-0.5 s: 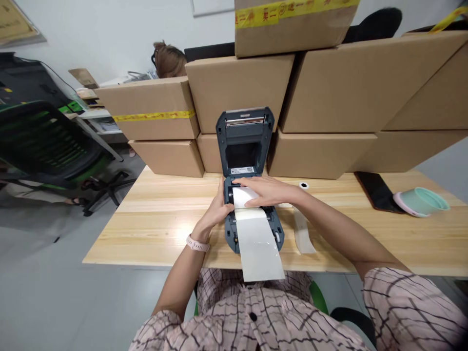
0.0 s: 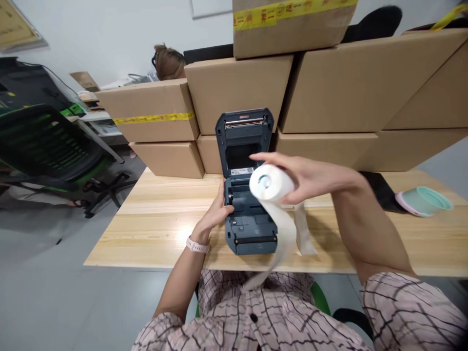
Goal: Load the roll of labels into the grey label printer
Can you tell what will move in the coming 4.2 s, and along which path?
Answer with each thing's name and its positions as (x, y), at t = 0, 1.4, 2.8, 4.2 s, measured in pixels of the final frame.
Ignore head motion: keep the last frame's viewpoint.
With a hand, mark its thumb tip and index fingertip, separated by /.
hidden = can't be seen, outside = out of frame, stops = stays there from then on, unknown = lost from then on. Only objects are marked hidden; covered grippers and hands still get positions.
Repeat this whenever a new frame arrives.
grey label printer: (248, 185) (249, 184) (247, 185) (254, 211)
large wide white label roll: (269, 183) (283, 183) stops
small narrow white label roll: hidden (298, 195) (247, 204) (247, 204)
left hand: (233, 209)/(226, 175) (234, 209)/(229, 176) (242, 207)/(225, 176) (249, 220)/(224, 192)
right hand: (277, 204)/(250, 158) (296, 209)/(276, 191) (257, 244)/(246, 236) (276, 222)/(262, 211)

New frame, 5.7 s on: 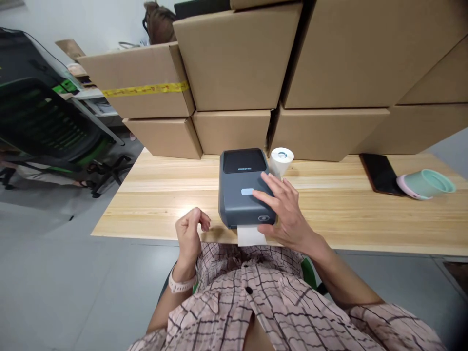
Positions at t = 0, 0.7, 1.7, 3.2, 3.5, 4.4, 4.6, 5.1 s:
grey label printer: (246, 187) (243, 165) stops
large wide white label roll: (280, 162) (280, 162) (280, 162) (278, 161) (268, 166) (241, 177) stops
small narrow white label roll: (243, 183) (243, 183) (241, 184) (309, 173) stops
left hand: (200, 206)/(209, 223) (238, 183)/(222, 155) (229, 187)/(220, 154) (230, 186)/(223, 156) (230, 187)/(225, 155) stops
right hand: (256, 224)/(250, 191) (249, 83)/(260, 32) (245, 188)/(230, 181) (278, 167)/(275, 147) unknown

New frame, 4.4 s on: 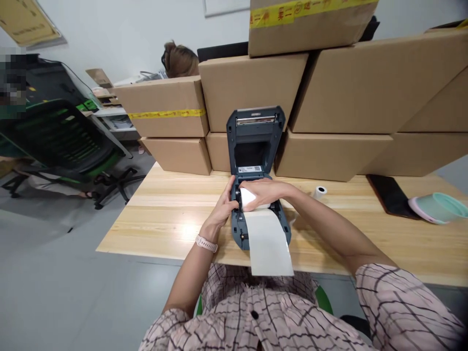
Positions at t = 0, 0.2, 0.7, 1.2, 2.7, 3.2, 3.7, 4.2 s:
grey label printer: (256, 181) (255, 180) (255, 183) (255, 182) (260, 208) (260, 209) (260, 213) (261, 213)
left hand: (239, 208)/(235, 176) (239, 208)/(236, 175) (239, 207)/(238, 176) (239, 206)/(239, 177) (239, 217)/(217, 193) (246, 226)/(225, 201) (264, 260)/(256, 274) (218, 235)/(222, 231)
right hand: (244, 211)/(241, 193) (244, 211)/(243, 197) (258, 248)/(249, 230) (255, 246)/(247, 231) (287, 232)/(271, 224) (292, 238)/(270, 231) (284, 237)/(267, 217) (279, 231)/(271, 214)

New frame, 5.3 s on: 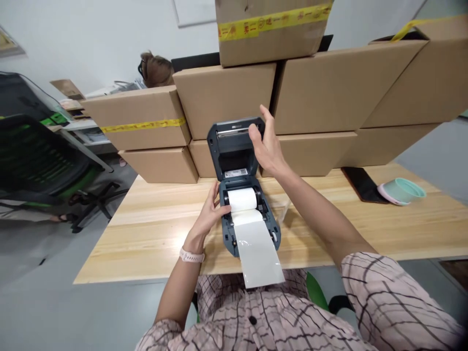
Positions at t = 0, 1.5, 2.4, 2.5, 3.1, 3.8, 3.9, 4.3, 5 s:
grey label printer: (243, 190) (242, 189) (242, 186) (243, 184) (240, 184) (241, 183) (241, 183) (241, 184) (247, 199)
large wide white label roll: (242, 200) (274, 179) stops
small narrow white label roll: hidden hidden (305, 191) (276, 203) (242, 211) stops
left hand: (231, 202)/(216, 176) (227, 211)/(217, 180) (228, 212)/(221, 181) (228, 213)/(221, 181) (230, 212)/(221, 182) (237, 207)/(223, 181) (238, 207)/(223, 182) (239, 206)/(222, 181) (221, 232)/(207, 213)
right hand: (251, 126)/(259, 101) (270, 184)/(270, 161) (301, 190)/(286, 186) (278, 210)/(261, 198) (248, 226)/(241, 225) (254, 251)/(249, 238) (254, 250)/(249, 237) (262, 251)/(250, 232) (284, 147)/(256, 149)

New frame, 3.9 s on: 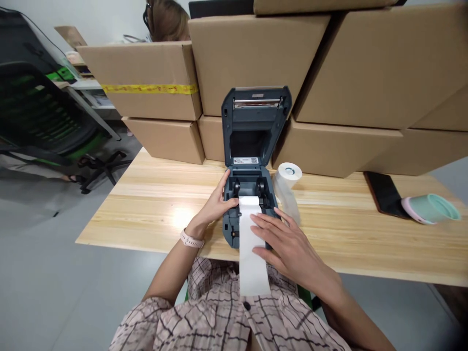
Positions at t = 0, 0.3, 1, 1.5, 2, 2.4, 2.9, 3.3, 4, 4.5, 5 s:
grey label printer: (250, 173) (250, 174) (257, 193) (252, 203) (253, 207) (253, 205) (259, 207) (251, 178) stops
small narrow white label roll: (249, 201) (249, 201) (249, 201) (249, 201) (249, 201) (249, 201) (249, 201) (249, 201) (249, 201) (256, 204) (335, 203)
left hand: (243, 199)/(231, 169) (245, 197)/(230, 168) (222, 223)/(209, 199) (243, 219)/(220, 190) (249, 265)/(242, 289) (245, 264)/(237, 286) (215, 184)/(208, 170) (244, 198)/(228, 166) (240, 198)/(226, 168) (233, 201)/(222, 165) (235, 200)/(225, 165)
right hand: (255, 246)/(251, 232) (264, 250)/(254, 228) (320, 137)/(279, 136) (270, 231)/(257, 210) (274, 229)/(259, 214) (254, 230)/(250, 219) (267, 229)/(269, 177) (263, 91)/(263, 64) (251, 196)/(246, 200) (262, 208)/(243, 191) (330, 209)/(331, 198)

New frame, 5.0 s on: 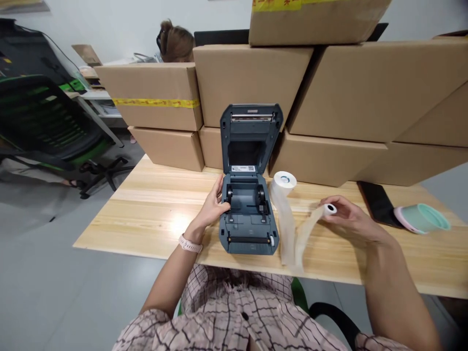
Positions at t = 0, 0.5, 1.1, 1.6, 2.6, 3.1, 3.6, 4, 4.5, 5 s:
grey label printer: (248, 182) (248, 182) (249, 183) (248, 181) (247, 181) (248, 182) (248, 185) (252, 207) (249, 211) (249, 213)
large wide white label roll: (283, 186) (283, 186) (280, 176) (245, 199) (246, 196) (246, 196) (246, 196) hidden hidden hidden
left hand: (232, 205)/(223, 172) (231, 206)/(226, 173) (229, 206)/(226, 173) (230, 207)/(226, 173) (231, 206)/(231, 175) (235, 203)/(228, 176) (245, 244)/(214, 210) (229, 239)/(203, 208) (238, 228)/(214, 203) (224, 245)/(212, 227)
right hand: (324, 216)/(325, 206) (305, 191)/(299, 171) (284, 191)/(265, 167) (246, 213)/(244, 194) (234, 262)/(232, 227) (238, 279)/(231, 241) (306, 96)/(281, 99) (294, 224)/(269, 190) (266, 234)/(262, 221) (265, 234)/(263, 217)

